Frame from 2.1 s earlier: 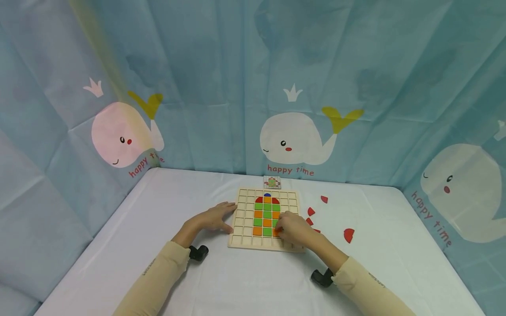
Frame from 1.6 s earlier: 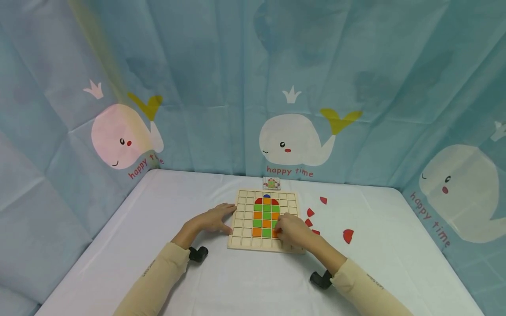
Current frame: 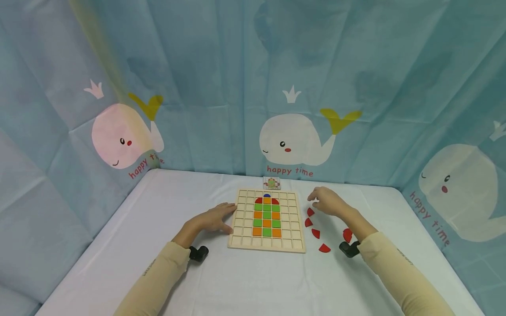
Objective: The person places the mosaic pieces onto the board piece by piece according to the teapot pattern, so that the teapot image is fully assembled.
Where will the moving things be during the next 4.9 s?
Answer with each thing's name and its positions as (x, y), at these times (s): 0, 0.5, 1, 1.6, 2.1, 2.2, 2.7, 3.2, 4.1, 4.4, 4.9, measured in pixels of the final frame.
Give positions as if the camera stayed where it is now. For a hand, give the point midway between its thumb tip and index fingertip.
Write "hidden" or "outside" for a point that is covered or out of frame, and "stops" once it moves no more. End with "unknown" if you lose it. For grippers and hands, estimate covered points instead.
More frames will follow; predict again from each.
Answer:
red quarter-circle tile: (310, 212) (310, 212) (310, 213) (311, 212) (311, 212) (312, 212) (310, 212) (294, 206) (248, 208) (241, 210) (239, 213)
right hand: (306, 205) (307, 212) (306, 216) (307, 218) (307, 218) (307, 218) (306, 216) (287, 209) (243, 211) (235, 213) (234, 215)

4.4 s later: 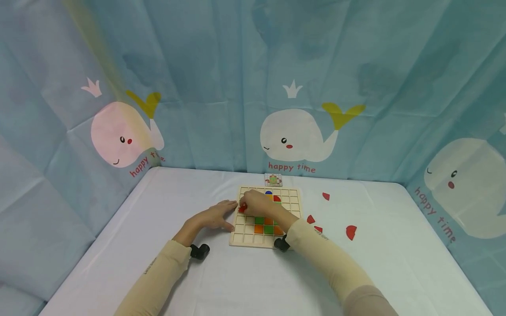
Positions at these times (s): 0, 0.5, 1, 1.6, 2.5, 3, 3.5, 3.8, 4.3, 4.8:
right hand: (237, 211) (235, 213) (243, 210) (281, 213) (307, 223) stops

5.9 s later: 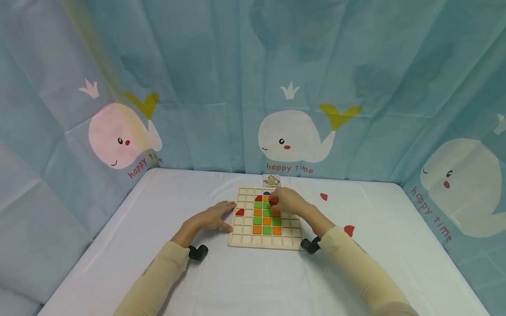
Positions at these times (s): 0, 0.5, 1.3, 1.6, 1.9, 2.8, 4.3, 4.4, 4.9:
red quarter-circle tile: (274, 202) (254, 205) (247, 210) stops
right hand: (265, 208) (246, 210) (240, 215) (240, 215) (242, 213) (284, 219) (311, 235) stops

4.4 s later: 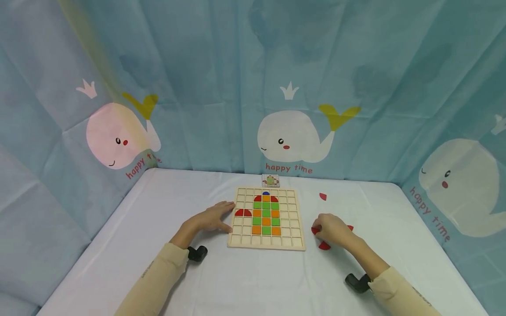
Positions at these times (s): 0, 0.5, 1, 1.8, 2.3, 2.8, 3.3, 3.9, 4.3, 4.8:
red quarter-circle tile: (315, 230) (315, 229) (307, 223) (273, 215) (255, 216) (248, 220) stops
right hand: (311, 236) (311, 235) (301, 228) (266, 221) (248, 221) (240, 225) (241, 225) (245, 218) (270, 204) (303, 197)

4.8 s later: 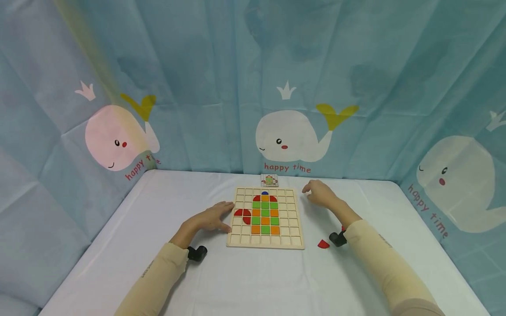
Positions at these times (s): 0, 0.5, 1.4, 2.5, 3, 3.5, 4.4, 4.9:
red quarter-circle tile: (322, 195) (322, 196) (324, 200) (320, 199) (308, 198) (291, 201) (281, 202) (280, 202)
right hand: (302, 196) (317, 200) (321, 203) (315, 203) (303, 201) (286, 205) (275, 208) (275, 208)

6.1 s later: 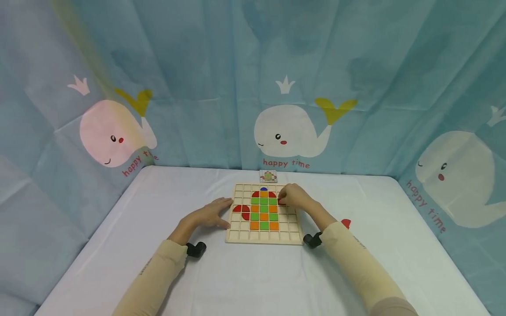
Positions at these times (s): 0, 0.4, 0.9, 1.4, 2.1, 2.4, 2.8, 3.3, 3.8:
right hand: (275, 201) (296, 197) (331, 216) (342, 224) (340, 222) (340, 221) (339, 220) (338, 222) (341, 223)

